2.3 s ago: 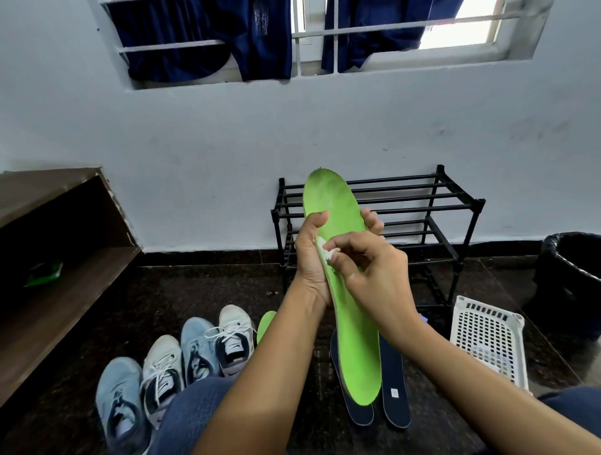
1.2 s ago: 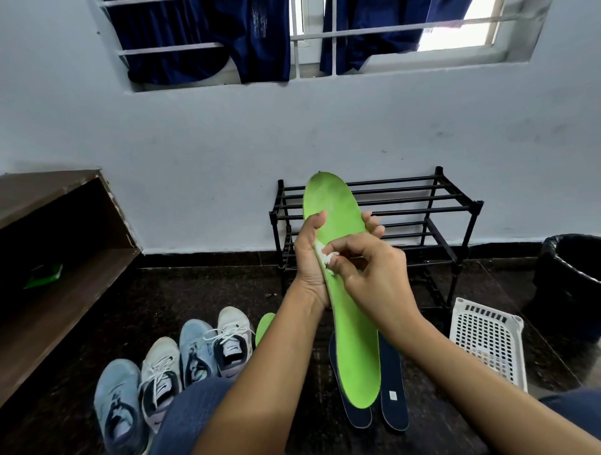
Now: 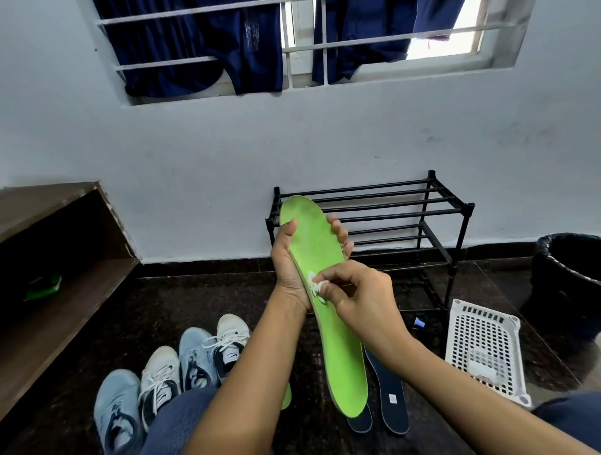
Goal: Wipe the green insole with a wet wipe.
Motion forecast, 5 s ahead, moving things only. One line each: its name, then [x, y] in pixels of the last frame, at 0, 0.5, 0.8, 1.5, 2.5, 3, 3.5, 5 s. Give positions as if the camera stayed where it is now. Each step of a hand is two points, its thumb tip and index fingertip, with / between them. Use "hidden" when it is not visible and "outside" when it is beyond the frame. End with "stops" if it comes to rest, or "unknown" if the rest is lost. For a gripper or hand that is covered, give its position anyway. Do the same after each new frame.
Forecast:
green insole: [328, 309] [354, 303] [326, 297] [345, 300] [337, 306] [369, 312] [338, 308] [370, 309]
white wet wipe: [316, 286] [335, 255] [321, 290] [330, 260] [329, 281] [354, 259] [336, 285] [348, 237]
left hand: [310, 219]/[341, 218] [335, 216]/[361, 219] [309, 212]/[337, 213] [324, 211]/[354, 213] [324, 214]/[356, 214] [354, 223]/[371, 227] [319, 212]/[350, 211] [344, 213]/[367, 216]
right hand: [319, 286]/[314, 281] [341, 259]/[334, 253] [324, 289]/[318, 285] [336, 263]/[329, 258] [332, 281]/[326, 277] [364, 260]/[356, 255] [337, 282]/[332, 283] [356, 240]/[350, 234]

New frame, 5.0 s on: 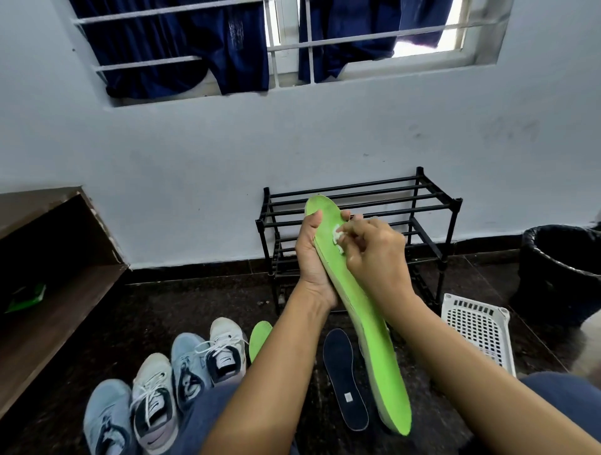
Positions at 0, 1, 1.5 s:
green insole: [362, 309] [362, 315] [324, 321]
white wet wipe: [338, 236] [336, 238] [309, 280]
left hand: [333, 212]/[356, 215] [337, 222]/[354, 218] [301, 229]/[323, 222]
right hand: [346, 239]/[340, 233] [346, 243]/[340, 238] [308, 279]/[305, 280]

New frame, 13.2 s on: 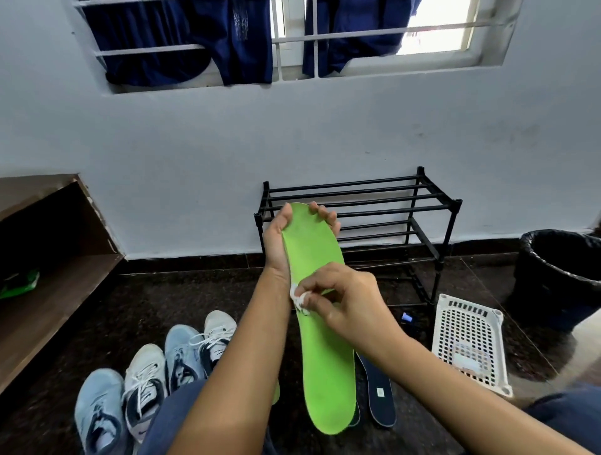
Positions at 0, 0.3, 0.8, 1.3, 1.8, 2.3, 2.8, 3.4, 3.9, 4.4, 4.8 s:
green insole: [317, 321] [321, 323] [338, 313] [349, 317] [335, 316] [352, 319] [344, 318] [360, 320] [346, 316] [338, 316] [365, 318]
white wet wipe: [300, 298] [303, 296] [311, 258] [317, 240] [318, 281] [326, 258] [317, 259] [333, 266] [322, 259] [325, 281] [335, 255]
left hand: [303, 206]/[322, 211] [312, 205]/[338, 212] [328, 196]/[349, 207] [329, 208]/[355, 217] [313, 203]/[335, 211] [323, 205]/[348, 217] [314, 205]/[337, 215] [325, 214]/[347, 225] [313, 206]/[336, 216] [303, 209]/[328, 216] [320, 213]/[340, 223]
right hand: [304, 296]/[295, 291] [308, 293]/[301, 288] [315, 256]/[310, 252] [322, 241]/[316, 232] [318, 284]/[316, 277] [326, 259]/[322, 253] [319, 262]/[315, 254] [336, 266]/[329, 262] [327, 262]/[322, 256] [326, 279]/[320, 277] [338, 257]/[331, 250]

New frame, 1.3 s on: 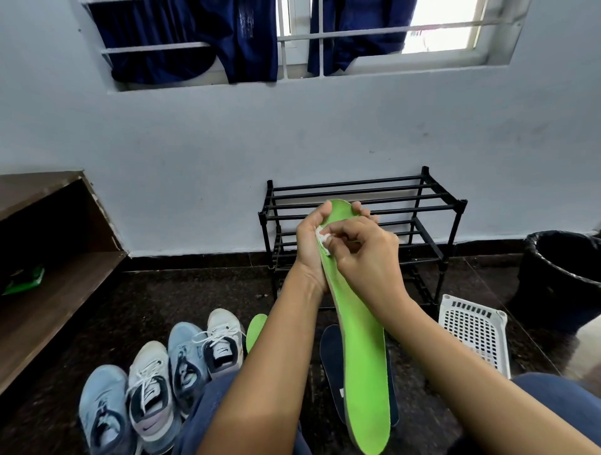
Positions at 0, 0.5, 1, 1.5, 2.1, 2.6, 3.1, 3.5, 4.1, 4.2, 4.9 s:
green insole: [355, 316] [341, 315] [358, 318] [350, 317] [366, 320] [352, 315] [344, 316] [371, 317] [345, 316] [344, 317] [379, 318]
white wet wipe: [323, 239] [324, 280] [332, 257] [323, 258] [338, 266] [328, 258] [330, 280] [340, 255] [326, 276] [327, 279] [348, 247]
left hand: [335, 207]/[361, 216] [319, 202]/[341, 210] [329, 205]/[354, 216] [320, 204]/[343, 214] [331, 213]/[353, 224] [319, 205]/[342, 215] [309, 208]/[334, 216] [327, 212]/[346, 223] [305, 208]/[328, 215] [306, 208]/[329, 215] [341, 214]/[355, 224]
right hand: [328, 240]/[322, 231] [324, 283]/[323, 276] [332, 258]/[328, 252] [325, 261]/[321, 253] [342, 265]/[335, 262] [333, 262]/[328, 255] [331, 279]/[326, 277] [344, 256]/[337, 249] [326, 274]/[322, 274] [328, 278]/[324, 278] [358, 247]/[348, 242]

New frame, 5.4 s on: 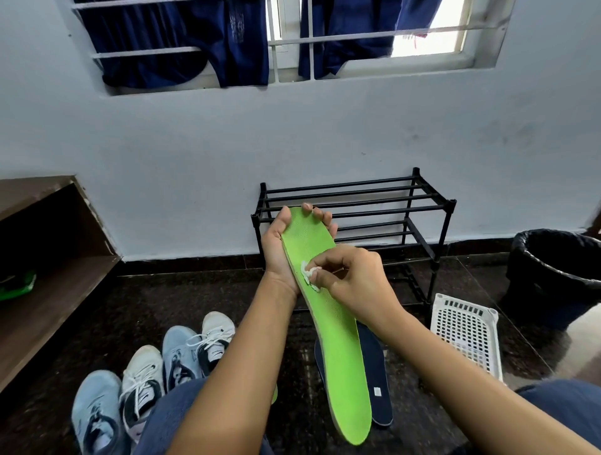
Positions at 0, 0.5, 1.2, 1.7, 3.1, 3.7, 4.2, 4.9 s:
green insole: [332, 317] [354, 317] [332, 317] [356, 326] [363, 330] [346, 327] [364, 331] [344, 332]
white wet wipe: [310, 275] [321, 252] [303, 261] [322, 242] [327, 237] [310, 264] [325, 234] [312, 254]
left hand: [304, 206]/[316, 212] [314, 213]/[328, 219] [295, 208]/[307, 211] [321, 217]/[331, 219] [325, 220]/[332, 226] [297, 210]/[313, 224] [317, 216]/[336, 225] [293, 207]/[335, 220]
right hand: [311, 272]/[306, 273] [324, 253]/[318, 248] [304, 260]/[301, 258] [328, 244]/[321, 238] [340, 237]/[329, 231] [309, 259]/[304, 258] [335, 232]/[326, 223] [314, 253]/[309, 251]

